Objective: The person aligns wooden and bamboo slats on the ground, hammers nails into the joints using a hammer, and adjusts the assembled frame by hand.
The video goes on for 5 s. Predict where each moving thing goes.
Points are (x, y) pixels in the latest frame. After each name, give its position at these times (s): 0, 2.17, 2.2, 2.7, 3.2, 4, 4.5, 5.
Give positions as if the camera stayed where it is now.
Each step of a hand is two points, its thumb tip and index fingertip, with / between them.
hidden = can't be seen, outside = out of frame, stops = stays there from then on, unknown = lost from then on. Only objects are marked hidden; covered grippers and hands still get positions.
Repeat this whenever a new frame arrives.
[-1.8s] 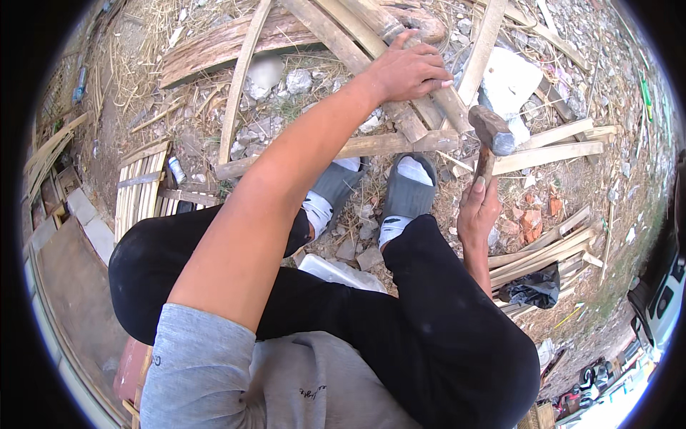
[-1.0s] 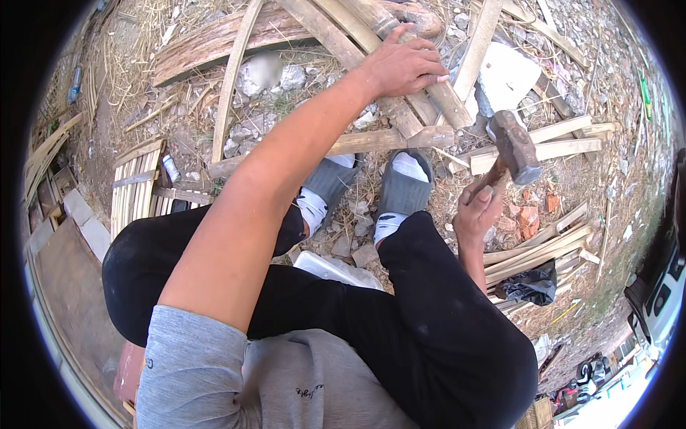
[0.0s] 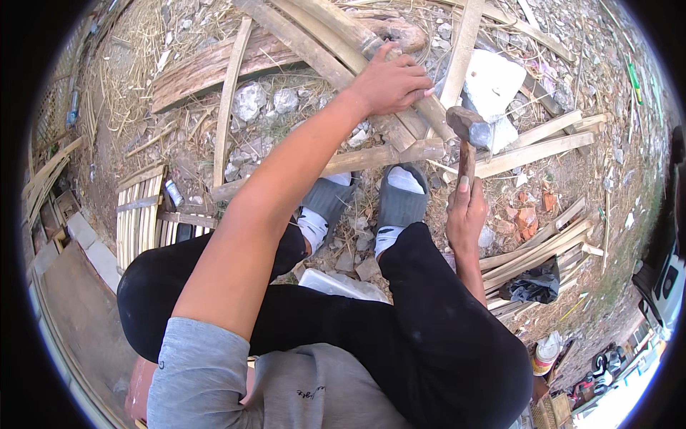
hammer with wooden handle: (467, 156) (457, 228) (458, 227) (455, 225) (453, 220) (449, 215) stops
flat grey-brown bamboo slat: (327, 64) (327, 64) (327, 64) (327, 64) (332, 62) (335, 61) (336, 57) (349, 51)
left hand: (429, 95)/(427, 89) (458, 73)/(444, 74) (457, 78)/(443, 79) (445, 86)/(443, 66) (402, 55)/(346, 29) (402, 54)/(350, 26) (407, 54)/(354, 25) (410, 49)/(363, 23)
right hand: (463, 183)/(459, 189) (450, 241)/(438, 245) (450, 242)/(439, 246) (449, 240)/(439, 246) (444, 236)/(435, 243) (443, 231)/(435, 239) (444, 227)/(439, 229) (444, 227)/(437, 235)

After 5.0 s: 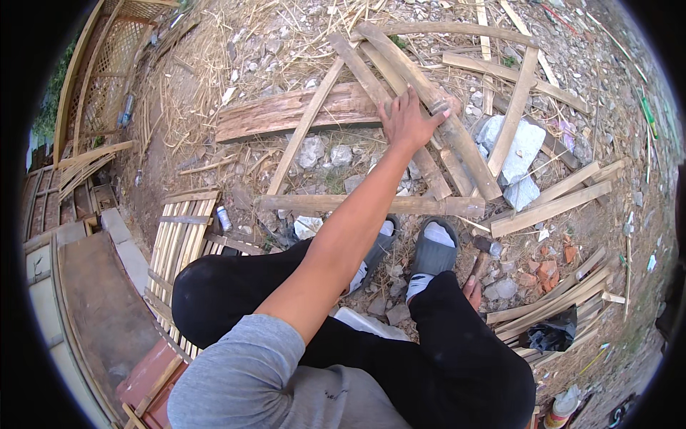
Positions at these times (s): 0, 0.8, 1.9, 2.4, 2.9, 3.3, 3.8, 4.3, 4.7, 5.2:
hammer with wooden handle: (479, 265) (481, 268) (479, 267) (478, 267) (477, 265) (476, 262) (480, 265) (517, 275) stops
flat grey-brown bamboo slat: (393, 113) (385, 110) (409, 126) (409, 129) (407, 129) (408, 129) (404, 131) (391, 124) (399, 127) (405, 124)
left hand: (445, 113)/(406, 87) (402, 112)/(363, 97) (424, 132)/(383, 112) (422, 134)/(382, 113) (419, 127)/(378, 120) (422, 126)/(384, 120) (417, 125)/(378, 121) (407, 119)/(369, 118) (413, 120)/(371, 118) (419, 124)/(386, 108)
right hand: (471, 276)/(464, 284) (470, 281)/(463, 289) (467, 281)/(460, 289) (465, 281)/(456, 288) (463, 280)/(456, 286) (454, 275)/(460, 278) (460, 277)/(469, 276) (520, 312)/(527, 312) (544, 327)/(548, 325) (544, 323)/(545, 331)

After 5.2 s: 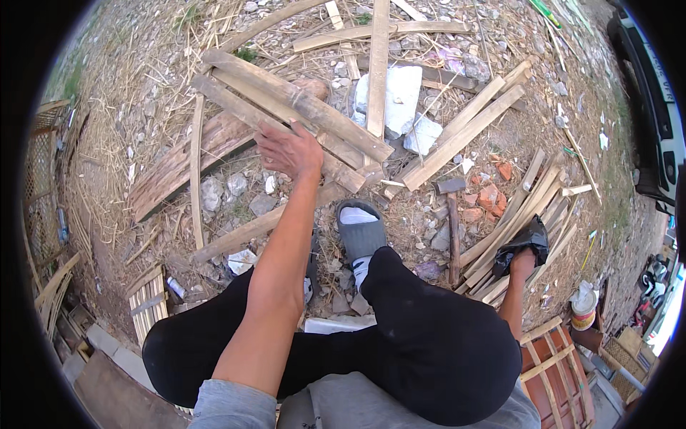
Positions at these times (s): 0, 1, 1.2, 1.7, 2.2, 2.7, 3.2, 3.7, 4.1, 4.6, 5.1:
hammer with wooden handle: (453, 220) (453, 220) (453, 220) (453, 220) (453, 220) (453, 220) (457, 211) (422, 203) (387, 211) (412, 207) (452, 214)
small metal nail: hidden (375, 183) (368, 183) (362, 181) (358, 176) (360, 174) (359, 177) stops
left hand: (297, 121)/(261, 122) (337, 125)/(337, 112) (336, 121)/(335, 111) (343, 143)/(335, 129) (354, 187)/(357, 173) stops
right hand: (518, 246)/(523, 253) (371, 182)/(371, 177) (367, 185)/(366, 181) (362, 184)/(359, 181) (362, 185)/(361, 182) (364, 190)/(364, 183) (449, 228)/(466, 222) (421, 229)/(428, 226) (394, 232)/(406, 223) (410, 230)/(419, 220) (417, 202)/(425, 195)

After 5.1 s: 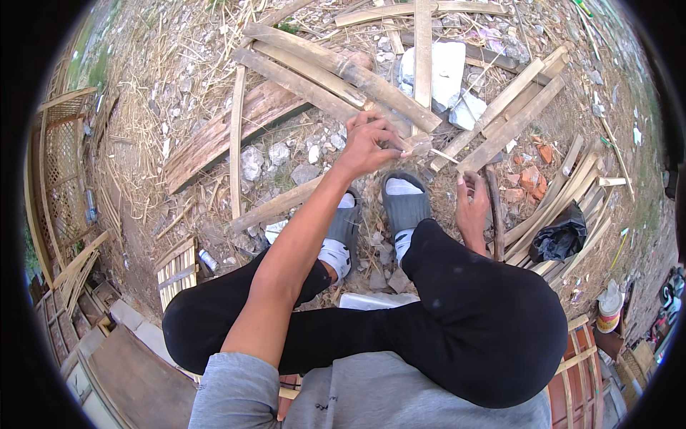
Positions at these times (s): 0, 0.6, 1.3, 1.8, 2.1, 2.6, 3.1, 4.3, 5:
hammer with wooden handle: (494, 198) (494, 198) (494, 198) (494, 198) (494, 198) (496, 191) (526, 221) (453, 149) (460, 147)
flat grey-brown bamboo slat: (324, 101) (325, 101) (338, 85) (345, 82) (340, 80) stops
assembled bamboo slat frame: (344, 69) (344, 69) (352, 52) (362, 47) (356, 45) stops
long pale bamboo slat: (516, 125) (517, 124) (517, 124) (517, 124) (517, 124) (519, 125) (531, 126) stops
small metal nail: (403, 152) (402, 154) (419, 122) (430, 123) (432, 123) (430, 122) (427, 123) hidden (431, 122)
left hand: (399, 159)/(396, 149) (397, 159)/(396, 150) (420, 127)/(413, 120) (429, 126)/(424, 119) stops
right hand: (458, 178)/(465, 172) (417, 140)/(411, 142) (435, 109)/(429, 114) (445, 115)/(445, 126) (494, 185)/(499, 184) (489, 212)/(500, 206) (519, 246)/(533, 236) (455, 180)/(463, 170) (457, 175)/(460, 173)

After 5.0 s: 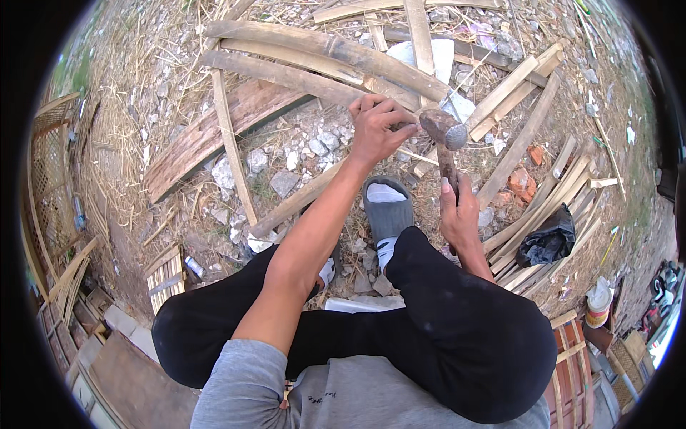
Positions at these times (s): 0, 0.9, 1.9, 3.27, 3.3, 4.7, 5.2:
hammer with wooden handle: (446, 159) (455, 161) (437, 156) (474, 160) (471, 163) (437, 155) (453, 154)
left hand: (417, 130)/(410, 124) (416, 131)/(408, 124) (417, 130)/(410, 125) (420, 129)/(410, 125) (420, 129)/(412, 125) (395, 148)/(391, 102) unknown
right hand: (442, 182)/(446, 178) (444, 185)/(453, 173) (441, 184)/(448, 175) (455, 182)/(461, 172) (451, 182)/(458, 172) (434, 177)/(441, 174) (450, 181)/(451, 180)

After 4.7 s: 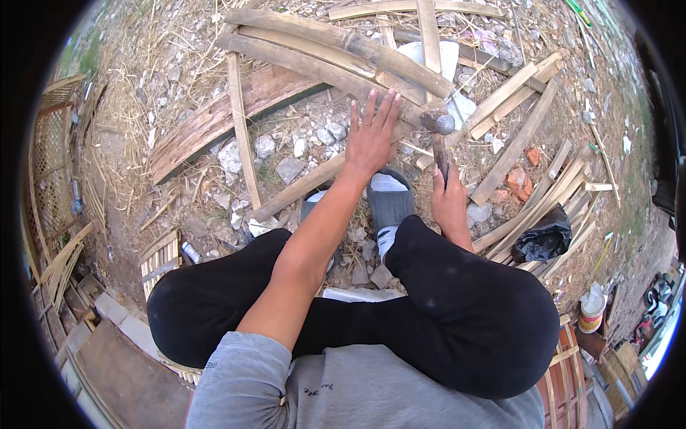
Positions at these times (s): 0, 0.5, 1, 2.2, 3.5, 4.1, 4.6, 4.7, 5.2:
hammer with wooden handle: (439, 149) (456, 148) (457, 157) (450, 146) (470, 146) (497, 143) (442, 145) (447, 143) (466, 139)
right hand: (436, 171)/(443, 169) (451, 174)/(452, 174) (450, 183)/(451, 179) (448, 165)/(448, 172) (460, 168)/(459, 177) (492, 169)/(480, 173) (444, 168)/(448, 173) (447, 164)/(451, 169) (461, 162)/(464, 166)

